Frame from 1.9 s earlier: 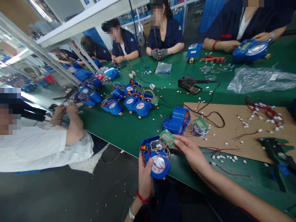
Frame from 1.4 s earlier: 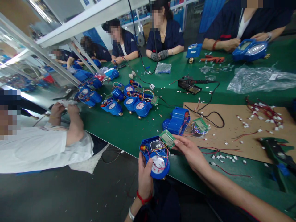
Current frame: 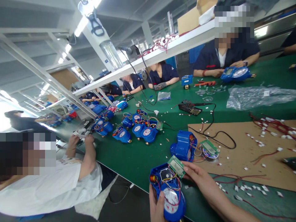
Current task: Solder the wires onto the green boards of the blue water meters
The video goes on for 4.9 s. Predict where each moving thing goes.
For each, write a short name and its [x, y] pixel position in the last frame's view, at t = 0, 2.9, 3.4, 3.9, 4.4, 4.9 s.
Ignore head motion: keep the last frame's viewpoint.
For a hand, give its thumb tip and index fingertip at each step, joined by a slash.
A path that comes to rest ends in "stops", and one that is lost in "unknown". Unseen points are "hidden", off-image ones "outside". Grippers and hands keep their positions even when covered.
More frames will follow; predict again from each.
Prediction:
blue water meter with green board: [168, 191] hidden hidden hidden [113, 142] [113, 142]
blue water meter with green board: [184, 146] [184, 146] [184, 146] [184, 146] [186, 145] [185, 162]
right hand: [183, 166]/[176, 162] [227, 195]/[214, 190] unknown

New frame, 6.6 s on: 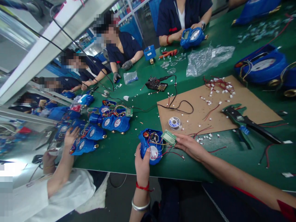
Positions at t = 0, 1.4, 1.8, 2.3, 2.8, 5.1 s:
blue water meter with green board: [151, 146] [151, 146] [151, 146] [151, 146] [151, 146] [104, 141]
left hand: [147, 148]/[141, 144] [148, 148]/[141, 143] [148, 148]/[142, 143] [148, 148]/[142, 144] [148, 148]/[142, 143] [131, 155]/[129, 152]
right hand: [176, 139]/[170, 134] [176, 139]/[170, 133] [176, 138]/[170, 133] [176, 138]/[170, 134] [177, 138]/[170, 133] outside

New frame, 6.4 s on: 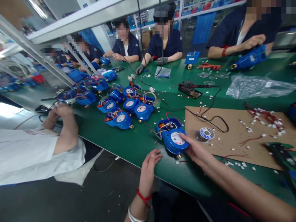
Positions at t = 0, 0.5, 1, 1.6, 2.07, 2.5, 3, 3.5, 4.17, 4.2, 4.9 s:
blue water meter with green board: [173, 136] [178, 143] [194, 148] [193, 138] [186, 128] [183, 129] [181, 127] stops
left hand: [154, 152]/[157, 150] [157, 137]/[150, 133] [197, 130]/[184, 109] [187, 135]/[177, 120] [196, 132]/[201, 124] [202, 136]/[203, 134] [200, 132]/[201, 133] [199, 129]/[201, 131] [198, 133]/[201, 135] [198, 133]/[201, 135] [194, 134]/[196, 134]
right hand: [180, 134]/[175, 135] [187, 143]/[179, 141] [217, 133]/[211, 124] [211, 122]/[208, 109] [208, 128]/[206, 116] [208, 129]/[205, 118] [208, 140]/[209, 126] [206, 137]/[206, 123] [207, 136]/[204, 124] [207, 136]/[203, 125] [207, 135]/[200, 127]

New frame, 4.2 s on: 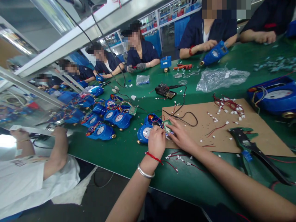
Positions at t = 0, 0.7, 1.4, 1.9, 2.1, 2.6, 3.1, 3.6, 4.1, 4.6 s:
black soldering iron: [172, 88] [172, 88] [172, 88] [175, 87] [175, 87] [206, 129] [202, 145] [200, 146] stops
right hand: [171, 134]/[165, 125] [172, 133]/[165, 127] [172, 129]/[166, 123] [167, 88]/[166, 88] [169, 86]/[169, 86] [195, 127]/[195, 127] [187, 141]/[188, 139] [186, 143]/[187, 140] stops

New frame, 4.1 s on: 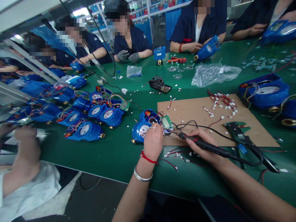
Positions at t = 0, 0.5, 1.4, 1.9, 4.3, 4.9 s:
black soldering iron: [200, 143] [200, 143] [202, 142] [202, 142] [203, 137] [204, 138]
right hand: [188, 141]/[189, 138] [188, 142]/[188, 139] [191, 141]/[191, 137] [191, 140]/[190, 137] [190, 135]/[190, 133] [191, 135]/[191, 133]

